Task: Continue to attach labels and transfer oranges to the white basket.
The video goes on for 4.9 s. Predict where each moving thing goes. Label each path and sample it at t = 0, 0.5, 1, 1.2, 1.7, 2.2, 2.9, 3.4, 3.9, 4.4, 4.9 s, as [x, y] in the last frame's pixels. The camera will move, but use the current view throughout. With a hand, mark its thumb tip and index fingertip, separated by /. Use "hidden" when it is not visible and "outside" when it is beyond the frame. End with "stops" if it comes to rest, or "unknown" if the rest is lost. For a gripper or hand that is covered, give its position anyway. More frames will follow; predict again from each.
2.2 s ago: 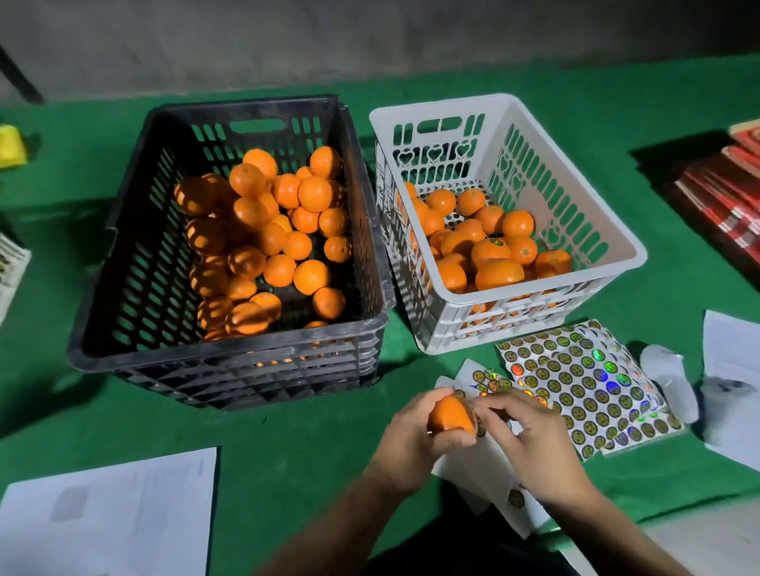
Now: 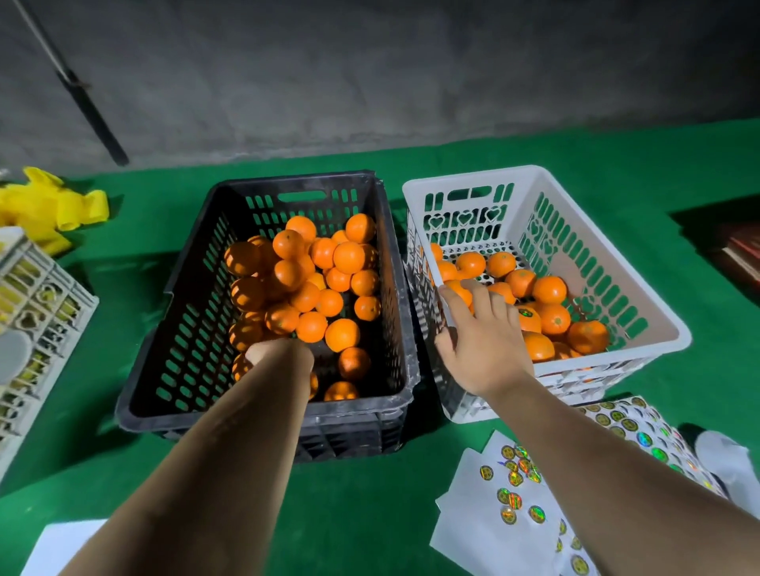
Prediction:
orange: hidden hidden [337, 357] [353, 286] [486, 527] [480, 546] [474, 541] [471, 530] [487, 511] [499, 305] hidden
orange: [354, 362] [354, 362] [354, 362] [354, 362] [354, 362] [354, 362] [354, 362] [354, 362] [354, 362] [358, 346] [363, 328]
right hand: [447, 329]/[451, 289] [447, 327]/[452, 291] [450, 326]/[455, 295] [451, 325]/[457, 302] [512, 493]/[506, 480] [506, 518]/[510, 511] [493, 526]/[499, 532] [472, 520]/[471, 493] [493, 478]/[475, 471] [475, 294]/[500, 271] [438, 327]/[450, 286]

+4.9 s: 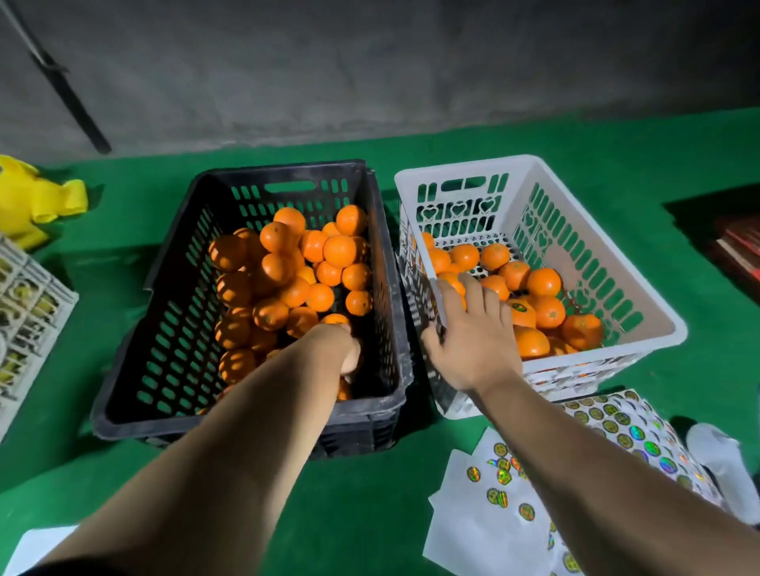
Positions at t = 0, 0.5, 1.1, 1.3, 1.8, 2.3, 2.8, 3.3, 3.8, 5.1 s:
orange: [354, 324] [359, 305] [470, 505] [472, 551] [468, 540] [458, 502] [465, 512] [469, 507] [463, 503] [441, 495]
round holographic sticker: hidden hidden hidden hidden hidden [493, 535] [480, 543] [484, 535] [488, 527] hidden
left hand: [341, 355]/[346, 334] [366, 316]/[344, 279] [493, 547]/[481, 480] outside/[483, 524] [469, 574]/[473, 514] [486, 543]/[463, 467] [501, 561]/[480, 486] [497, 557]/[476, 476] [465, 546]/[472, 480] [465, 499]/[465, 480]
right hand: [432, 323]/[444, 281] [437, 320]/[448, 290] [516, 489]/[512, 468] [505, 511]/[509, 484] [513, 507]/[515, 508] [502, 530]/[509, 546] [474, 517]/[488, 531] [494, 501]/[500, 507] [494, 549]/[499, 550] [494, 509]/[515, 437]

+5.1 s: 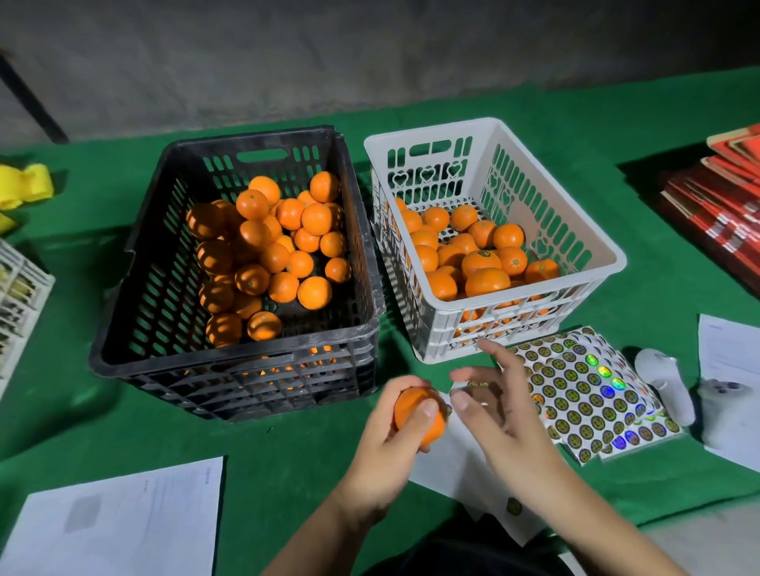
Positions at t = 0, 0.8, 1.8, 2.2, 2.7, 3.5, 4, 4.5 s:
orange: [418, 414] [496, 239] [525, 233] stops
orange: [313, 293] [313, 293] [325, 278] [358, 285] [401, 330] [451, 257] [448, 197] [448, 197]
round holographic sticker: [475, 384] [528, 143] hidden hidden [423, 337] hidden hidden hidden
left hand: [435, 401]/[435, 390] [378, 263]/[377, 239] [326, 288]/[315, 250] [377, 306]/[338, 238] [430, 375]/[392, 288] [365, 288]/[365, 272] [355, 297]/[359, 299] [325, 267]/[336, 236]
right hand: [456, 399]/[474, 345] [468, 216]/[522, 157] [423, 243]/[425, 248] [402, 270]/[409, 277] [426, 320]/[409, 299] [421, 242]/[437, 231] [413, 257]/[423, 226] [423, 261]/[429, 243]

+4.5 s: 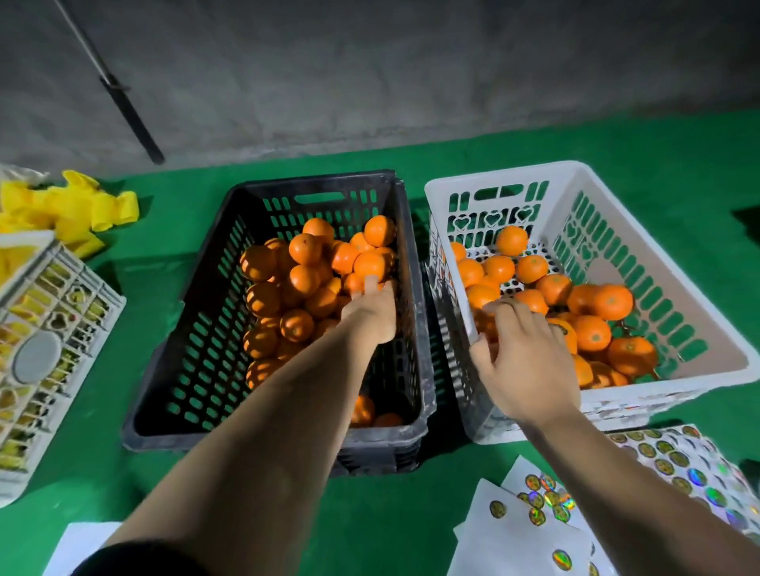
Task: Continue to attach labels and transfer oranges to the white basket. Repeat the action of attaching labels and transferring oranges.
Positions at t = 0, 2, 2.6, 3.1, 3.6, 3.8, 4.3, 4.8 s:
orange: hidden [464, 543] [472, 543] [473, 551] [484, 545] [498, 533] [513, 516] [526, 465]
round holographic sticker: hidden hidden hidden hidden [504, 567] [523, 560] hidden hidden
left hand: [372, 323]/[387, 287] outside/[459, 524] outside/[463, 524] outside/[477, 551] outside/[500, 531] outside/[504, 508] outside/[532, 510] [542, 563]/[523, 441]
right hand: [483, 338]/[492, 315] [527, 568]/[515, 521] [517, 534]/[498, 504] [515, 528]/[506, 527] outside [523, 557]/[506, 534] [527, 551]/[505, 496] [533, 495]/[506, 446]

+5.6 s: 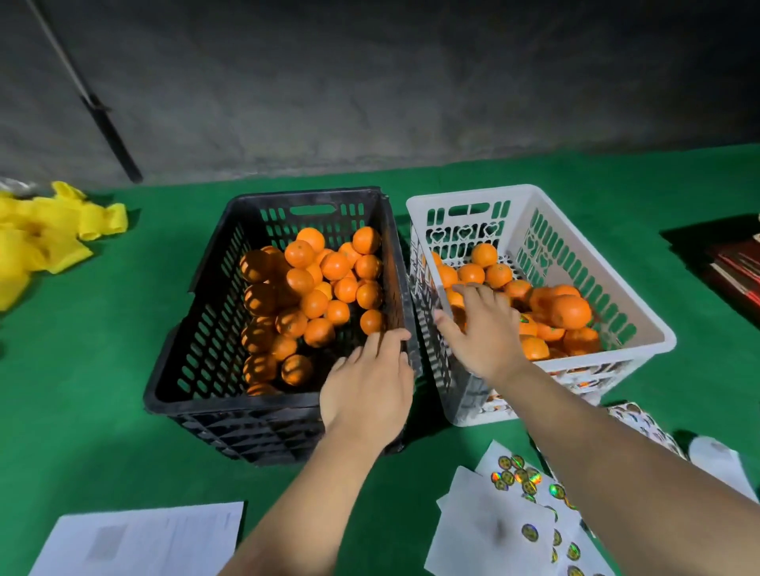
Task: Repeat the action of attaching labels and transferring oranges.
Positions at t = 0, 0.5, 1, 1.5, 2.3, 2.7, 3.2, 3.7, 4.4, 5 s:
orange: hidden hidden hidden [426, 342] [478, 543] [479, 537] [482, 485] [489, 493] [482, 474] [521, 275]
round holographic sticker: [530, 532] [530, 532] [530, 532] [530, 532] [530, 511] [530, 500] [501, 506] hidden hidden hidden
left hand: [402, 353]/[406, 330] [373, 319]/[379, 296] [358, 319]/[368, 285] [446, 362]/[428, 305] outside/[488, 524] [491, 575]/[487, 512] [513, 533]/[491, 465] [506, 525]/[495, 471] [478, 476]/[482, 456] [390, 365]/[395, 354]
right hand: [439, 313]/[456, 293] [439, 333]/[441, 291] [441, 329]/[446, 294] [444, 330]/[445, 303] [514, 528]/[517, 528] [529, 512]/[525, 510] [512, 518]/[505, 500] [496, 507]/[486, 471] [489, 479]/[475, 460] [527, 256]/[526, 275]

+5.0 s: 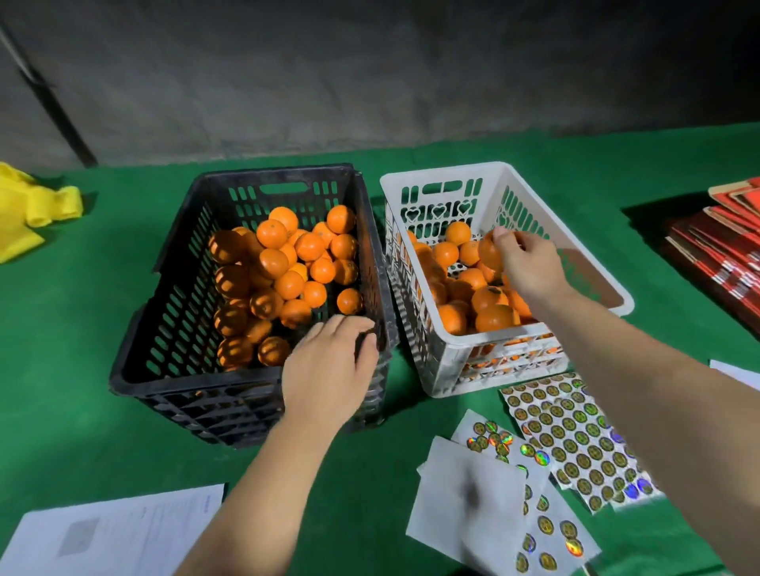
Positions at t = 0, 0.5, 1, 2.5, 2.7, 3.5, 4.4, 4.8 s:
orange: [493, 249] [469, 257] stops
orange: hidden hidden hidden hidden [424, 536] [358, 495] [470, 498] [467, 485]
nearly empty white sticker sheet: [468, 504] [468, 504] [468, 504] hidden [434, 509] [395, 497] [391, 486] [391, 486]
left hand: [367, 335]/[372, 326] [368, 342]/[370, 347] [357, 326]/[353, 336] unknown
right hand: [499, 226]/[497, 247] [428, 288]/[434, 276] [418, 301]/[420, 278] [508, 498]/[487, 464] [504, 489]/[486, 458] [483, 472]/[478, 457] [477, 441]/[468, 434] [490, 425]/[485, 424]

